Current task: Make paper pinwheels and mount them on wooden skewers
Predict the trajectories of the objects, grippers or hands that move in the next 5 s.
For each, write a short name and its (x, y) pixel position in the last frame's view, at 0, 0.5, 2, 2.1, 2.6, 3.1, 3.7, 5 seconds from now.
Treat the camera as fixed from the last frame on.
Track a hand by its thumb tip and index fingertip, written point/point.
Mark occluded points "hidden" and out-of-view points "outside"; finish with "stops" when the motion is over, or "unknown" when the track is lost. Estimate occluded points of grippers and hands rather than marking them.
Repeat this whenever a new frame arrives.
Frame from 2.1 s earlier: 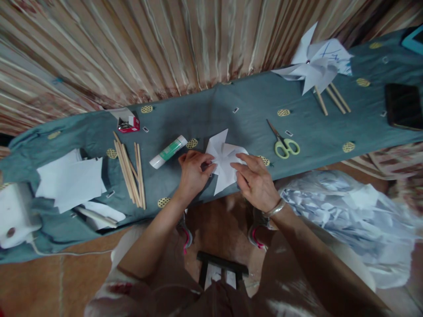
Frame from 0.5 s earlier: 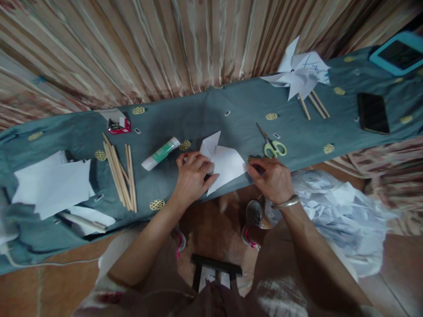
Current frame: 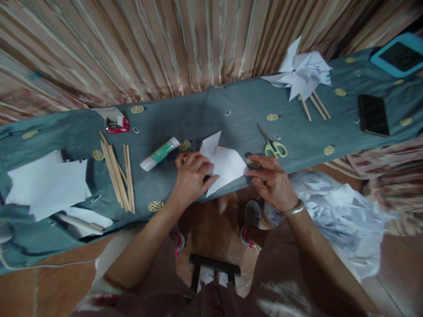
right hand: (255, 177)/(244, 177) (252, 188)/(241, 178) (226, 169)/(223, 167) (222, 168)/(220, 168) (216, 164)/(216, 165) stops

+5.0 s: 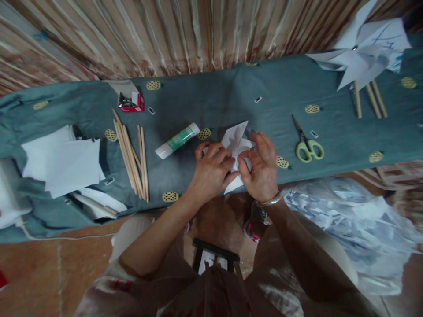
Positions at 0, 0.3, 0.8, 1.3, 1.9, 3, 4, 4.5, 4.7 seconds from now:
plain white paper pinwheel: (236, 156) (236, 156) (236, 155) (234, 154) (231, 156) (233, 154) (226, 153) (232, 158) (235, 160)
left hand: (239, 171)/(237, 164) (238, 171)/(237, 164) (241, 173)/(237, 162) (240, 173)/(237, 163) (209, 161)/(208, 144) (229, 162)/(228, 160) (233, 163)/(228, 154) (237, 164)/(231, 157) (237, 164)/(230, 158)
right hand: (241, 158)/(237, 158) (240, 159)/(236, 158) (240, 160)/(234, 159) (241, 164)/(234, 160) (241, 181)/(233, 160) (243, 164)/(232, 158) (232, 187)/(226, 161) (236, 188)/(231, 165) (239, 188)/(234, 166)

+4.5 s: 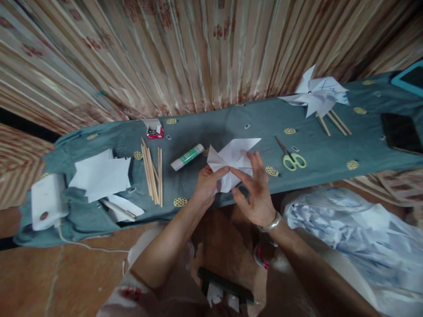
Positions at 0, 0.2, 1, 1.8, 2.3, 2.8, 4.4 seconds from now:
plain white paper pinwheel: (229, 165) (232, 166) (241, 171) (240, 171) (236, 172) (229, 172) (100, 143)
left hand: (232, 167)/(229, 165) (233, 169)/(228, 166) (239, 172)/(232, 165) (240, 174)/(234, 166) (236, 174)/(232, 168) (229, 175)/(227, 164) (100, 145)/(97, 142)
right hand: (235, 189)/(229, 169) (236, 187)/(231, 170) (247, 173)/(246, 162) (240, 174)/(243, 169) (235, 174)/(239, 170) (227, 174)/(231, 171) (149, 130)/(152, 133)

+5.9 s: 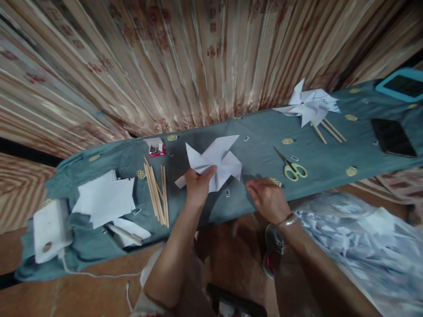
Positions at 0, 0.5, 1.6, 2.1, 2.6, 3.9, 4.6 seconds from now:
plain white paper pinwheel: (215, 165) (240, 171) (245, 177) (247, 176) (248, 177) (248, 177) (246, 182)
left hand: (218, 166)/(214, 165) (241, 173)/(238, 171) (254, 180)/(248, 175) (256, 179)/(249, 174) (256, 180)/(248, 175) (258, 184)/(251, 177) (256, 186)/(249, 181)
right hand: (251, 187)/(246, 189) (251, 183)/(248, 182) (254, 181)/(255, 182) (256, 182)/(256, 182) (257, 182)/(256, 181) (256, 182)/(256, 182) (253, 185)/(253, 186)

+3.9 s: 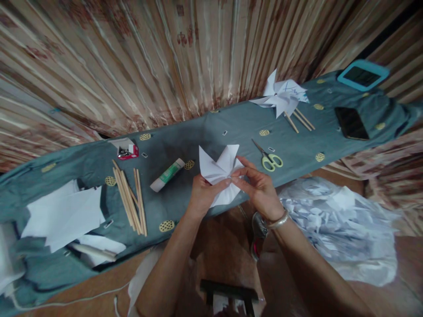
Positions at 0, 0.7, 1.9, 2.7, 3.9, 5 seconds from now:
plain white paper pinwheel: (223, 174) (222, 179) (225, 181) (220, 174) (210, 168) (213, 170)
small metal thumbtack: (231, 178) (229, 181) (227, 185) (223, 177) (218, 174) (217, 173)
left hand: (233, 181)/(228, 173) (231, 183)/(226, 178) (229, 184)/(223, 178) (226, 176)/(221, 173) (213, 170)/(209, 165) (217, 171)/(212, 166)
right hand: (231, 179)/(233, 178) (230, 182)/(230, 182) (230, 185)/(242, 163) (227, 181)/(224, 180) (218, 176)/(220, 177) (220, 174)/(222, 178)

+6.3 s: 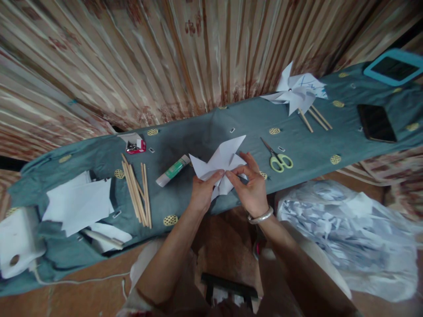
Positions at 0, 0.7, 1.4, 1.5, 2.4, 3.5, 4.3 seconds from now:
plain white paper pinwheel: (221, 169) (220, 167) (194, 154) (194, 154) (202, 156) (197, 157) (206, 162)
small metal thumbtack: (225, 172) (224, 170) (234, 171) (234, 171) (236, 172) hidden hidden
left hand: (226, 171)/(220, 167) (223, 170)/(217, 165) (195, 157)/(189, 156) (197, 158)/(190, 155) (203, 158)/(196, 156) (198, 160)/(193, 155) (206, 165)/(200, 161)
right hand: (228, 172)/(230, 177) (227, 171)/(229, 176) (234, 173)/(233, 172) (235, 172)/(233, 175) (238, 175)/(234, 173) (236, 171)/(234, 174) (244, 177)/(242, 179)

